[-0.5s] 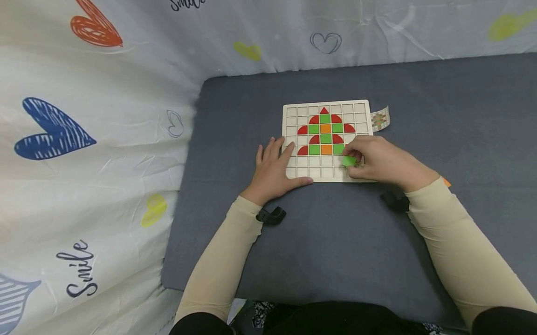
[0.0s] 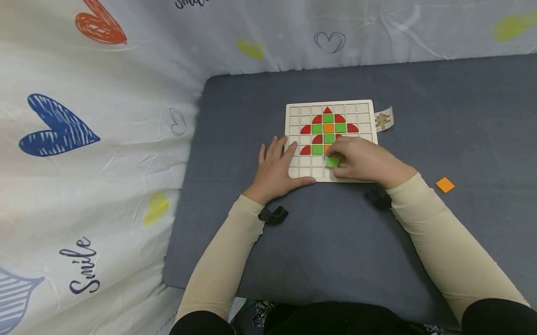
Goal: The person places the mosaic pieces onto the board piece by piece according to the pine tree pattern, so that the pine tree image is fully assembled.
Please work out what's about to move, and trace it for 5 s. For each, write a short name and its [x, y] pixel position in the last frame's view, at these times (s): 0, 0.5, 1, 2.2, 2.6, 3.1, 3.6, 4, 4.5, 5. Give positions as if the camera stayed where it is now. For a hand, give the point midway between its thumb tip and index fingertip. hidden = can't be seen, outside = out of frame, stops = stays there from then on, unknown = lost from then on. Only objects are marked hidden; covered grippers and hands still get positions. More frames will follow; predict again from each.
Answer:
orange square mosaic tile: [446, 185] [446, 185] [446, 185] hidden hidden [445, 185] [439, 184] [425, 180] [385, 166] [353, 166]
right hand: [332, 164] [328, 164] [327, 161] [387, 165] [419, 171] [436, 180] [436, 183] [421, 181] [383, 168] [350, 168]

